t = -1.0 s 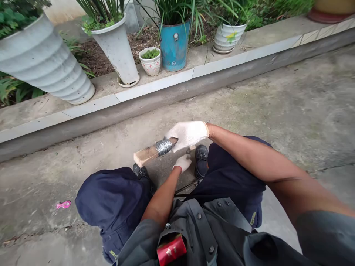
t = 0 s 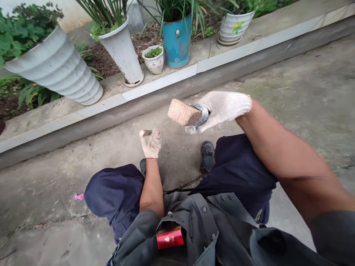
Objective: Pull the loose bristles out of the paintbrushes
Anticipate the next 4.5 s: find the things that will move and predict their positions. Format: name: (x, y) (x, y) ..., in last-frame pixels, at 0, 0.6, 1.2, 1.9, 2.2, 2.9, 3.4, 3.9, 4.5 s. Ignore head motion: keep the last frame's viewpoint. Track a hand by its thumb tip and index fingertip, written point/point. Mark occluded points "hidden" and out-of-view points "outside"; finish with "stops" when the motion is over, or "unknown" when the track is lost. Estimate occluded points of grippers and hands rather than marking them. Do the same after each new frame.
wooden stick with thick wire coil: (204, 115) (197, 119) (178, 135) (184, 121) (178, 121) stops
long flat wooden stick: (150, 135) (208, 151) (173, 151) (123, 157) (120, 136) (144, 129) (167, 168) (231, 157) hidden
left hand: (149, 134)/(153, 131) (190, 150)/(189, 145) (179, 142)/(176, 141) (140, 144)/(137, 146) (137, 139)/(133, 139) (148, 128)/(144, 130) (157, 138)/(159, 139) (158, 145)/(154, 138) (170, 144)/(174, 133)
right hand: (197, 134)/(189, 127) (189, 132)/(185, 126) (187, 149)/(179, 141) (179, 125)/(182, 124) (177, 128)/(179, 127) (170, 115)/(172, 115) (164, 157)/(165, 154) (162, 146)/(168, 143) (167, 155)/(173, 153)

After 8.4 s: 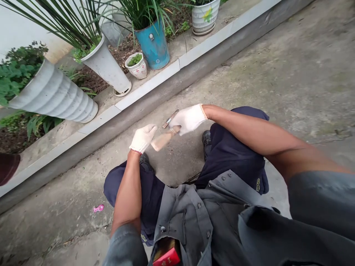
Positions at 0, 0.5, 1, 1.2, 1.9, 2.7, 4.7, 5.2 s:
long flat wooden stick: hidden (187, 113) (166, 113) (183, 109) hidden hidden (175, 102) (175, 103)
left hand: (157, 128)/(159, 130) (162, 130)/(164, 131) stops

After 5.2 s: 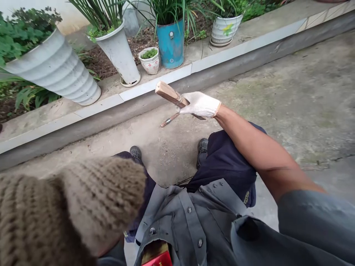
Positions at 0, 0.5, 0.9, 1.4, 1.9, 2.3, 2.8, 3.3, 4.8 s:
long flat wooden stick: (184, 103) (181, 105) (179, 107) (196, 103) (188, 117) (193, 96) (181, 122) (180, 109) (186, 127)
right hand: (180, 113)/(183, 109) (178, 115)/(181, 111) (176, 116)/(177, 113) (184, 109)/(186, 109) (185, 121)/(190, 117) (184, 100)/(186, 99) (184, 128)/(184, 126) (183, 117)/(180, 113) (189, 131)/(187, 130)

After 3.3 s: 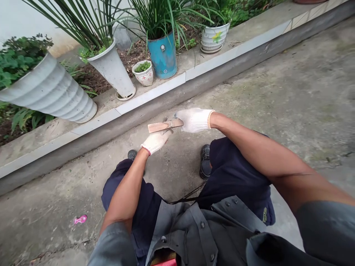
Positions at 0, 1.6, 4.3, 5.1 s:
long flat wooden stick: (180, 122) (188, 140) (188, 142) (194, 155)
left hand: (172, 132)/(170, 138) (172, 136)/(173, 139) (180, 146)/(178, 148) (174, 147)/(173, 150)
right hand: (183, 130)/(180, 125) (191, 145)/(189, 143) (190, 142)/(191, 139) (200, 160)/(198, 156)

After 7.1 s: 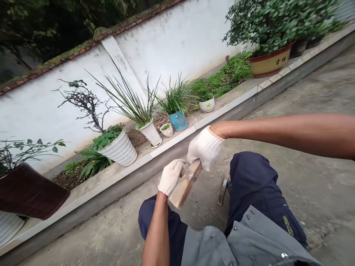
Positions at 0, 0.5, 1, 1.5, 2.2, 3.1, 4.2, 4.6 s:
long flat wooden stick: (194, 170) (187, 128) (185, 147) (188, 141) (190, 143) (188, 146) (193, 144) hidden
left hand: (183, 163)/(187, 166) (189, 170)/(195, 172) (176, 152)/(179, 158) (179, 156)/(180, 161) (189, 159)/(189, 165) (185, 159)/(188, 162) (191, 162)/(194, 166) (184, 162)/(185, 168)
right hand: (206, 168)/(201, 164) (187, 131)/(185, 132) (187, 151)/(185, 149) (186, 144)/(186, 145) (190, 146)/(189, 146) (188, 149)/(187, 148) (192, 146)/(191, 146) unknown

